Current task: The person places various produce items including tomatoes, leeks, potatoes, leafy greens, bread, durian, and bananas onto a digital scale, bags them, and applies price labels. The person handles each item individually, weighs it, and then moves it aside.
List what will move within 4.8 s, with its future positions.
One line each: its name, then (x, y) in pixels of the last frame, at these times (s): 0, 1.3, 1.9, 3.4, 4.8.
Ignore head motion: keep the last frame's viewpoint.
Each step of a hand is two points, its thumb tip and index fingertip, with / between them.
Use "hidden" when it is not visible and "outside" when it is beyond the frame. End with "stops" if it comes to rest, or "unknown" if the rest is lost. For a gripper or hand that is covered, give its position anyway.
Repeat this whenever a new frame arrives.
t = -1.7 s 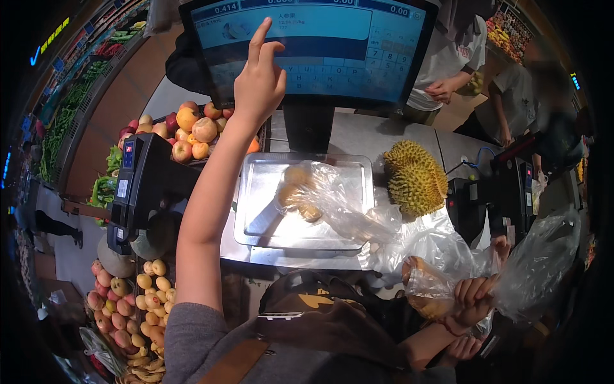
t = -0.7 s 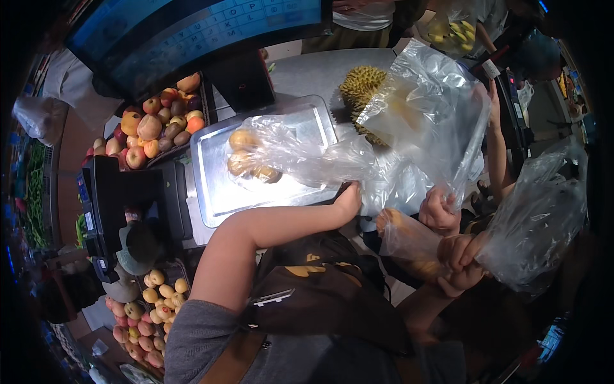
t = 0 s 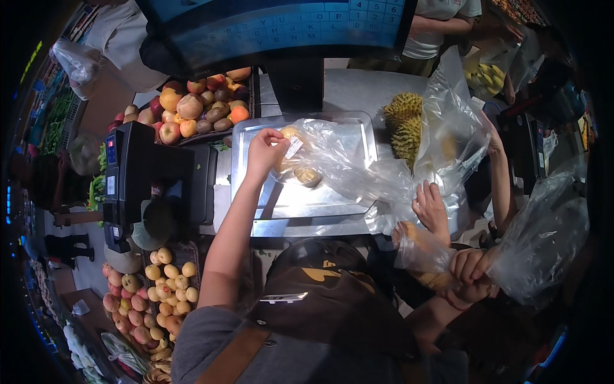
clear bag of small round yellow fruit: (303, 159) (286, 158) (227, 134) hidden hidden
clear bag of bread: (425, 256) (397, 241) (405, 254) (414, 255) (402, 245)
clear bag of potatoes: hidden hidden hidden (137, 161) (289, 166)
left hand: (288, 142)/(283, 137) (255, 103)/(265, 113) (175, 101)/(181, 98) (102, 75)/(118, 107) (219, 160)/(222, 157)
right hand: (491, 275)/(474, 275) (467, 238)/(443, 247) (461, 246)/(433, 257) (476, 243)/(454, 255) (461, 231)/(442, 243)

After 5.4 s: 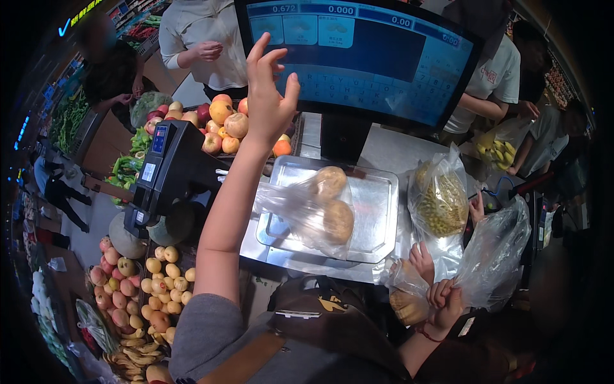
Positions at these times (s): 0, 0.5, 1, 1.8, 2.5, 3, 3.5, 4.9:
clear bag of bread: (410, 295) (411, 301) (410, 297) (422, 311) (413, 303) (432, 307) (444, 321) (408, 295)
clear bag of potatoes: (321, 208) (321, 208) (321, 208) (321, 208) (321, 208) (317, 207) (238, 171) hidden
white price label: hidden hidden hidden hidden (333, 201) (317, 193) hidden hidden
left hand: (293, 77)/(287, 54) (306, 72)/(300, 47) (372, 234)/(375, 229) (392, 276)/(393, 271) (322, 203)/(319, 183) (257, 206)/(255, 204) (258, 128)/(266, 131) (291, 174)/(292, 160)
right hand: (461, 285)/(443, 295) (461, 291)/(445, 299) (461, 290)/(444, 300) (473, 315)/(456, 320) (458, 302)/(440, 308) (428, 277)/(418, 275) (444, 287)/(433, 291) (455, 275)/(435, 279)

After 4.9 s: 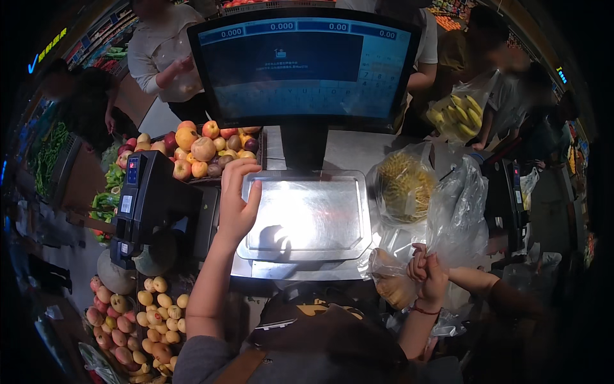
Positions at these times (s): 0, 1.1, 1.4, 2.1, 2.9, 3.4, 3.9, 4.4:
clear bag of bread: (393, 280) (406, 285) (411, 272) (402, 256) hidden hidden (400, 256) (400, 256)
clear bag of bananas: (457, 114) (457, 114) (457, 114) (446, 150) (373, 211) (305, 199) (318, 195) (323, 194)
left hand: (257, 184)/(256, 171) (380, 285)/(379, 282) (401, 257)/(390, 267) (398, 241)/(400, 251) (365, 287)/(365, 290) (329, 252)/(314, 223) (373, 206)/(385, 192) (387, 211)/(394, 198)
right hand: (435, 252)/(416, 260) (395, 263)/(392, 251) (481, 189)/(488, 177) (494, 91)/(485, 89) (473, 109)/(455, 113) (351, 192)/(335, 195) (403, 213)/(389, 203) (386, 215)/(385, 183)

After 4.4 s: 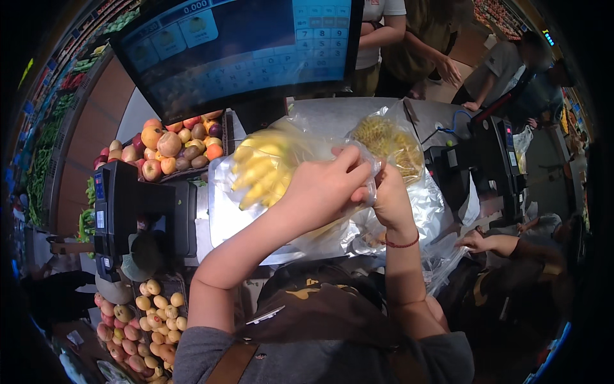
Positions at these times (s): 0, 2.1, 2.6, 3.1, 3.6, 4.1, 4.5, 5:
clear bag of bananas: (283, 175) (297, 185) (297, 185) (299, 186) (288, 179) (288, 179) (291, 180) (273, 190)
white price label: hidden hidden hidden hidden (261, 200) (278, 172) (273, 173) (264, 176)
left hand: (352, 190)/(356, 175) (171, 85)/(151, 72) (291, 159)/(292, 130) (272, 157)/(273, 138) (217, 176)/(218, 163) (277, 198)/(276, 176) (288, 197)/(291, 172) (262, 185)/(252, 179)
right hand: (346, 197)/(346, 157) (368, 242)/(366, 235) (350, 236)/(354, 222) (342, 230)/(347, 225) (279, 213)/(281, 213) (296, 215)/(291, 203) (351, 179)/(356, 163) (307, 186)/(304, 161)

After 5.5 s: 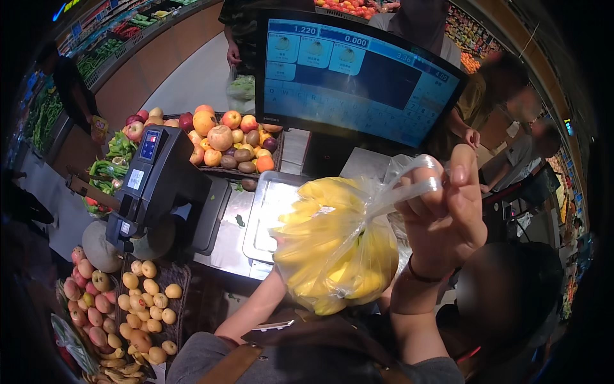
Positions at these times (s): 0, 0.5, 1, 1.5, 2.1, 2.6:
clear bag of bananas: (334, 244) (475, 212) (482, 156) (463, 173) (466, 174) (507, 153)
left hand: (285, 228)/(313, 224) (418, 187)/(440, 201) (360, 230)/(386, 248) (349, 235)/(363, 242) (360, 233)/(370, 240) (372, 242)/(376, 248)

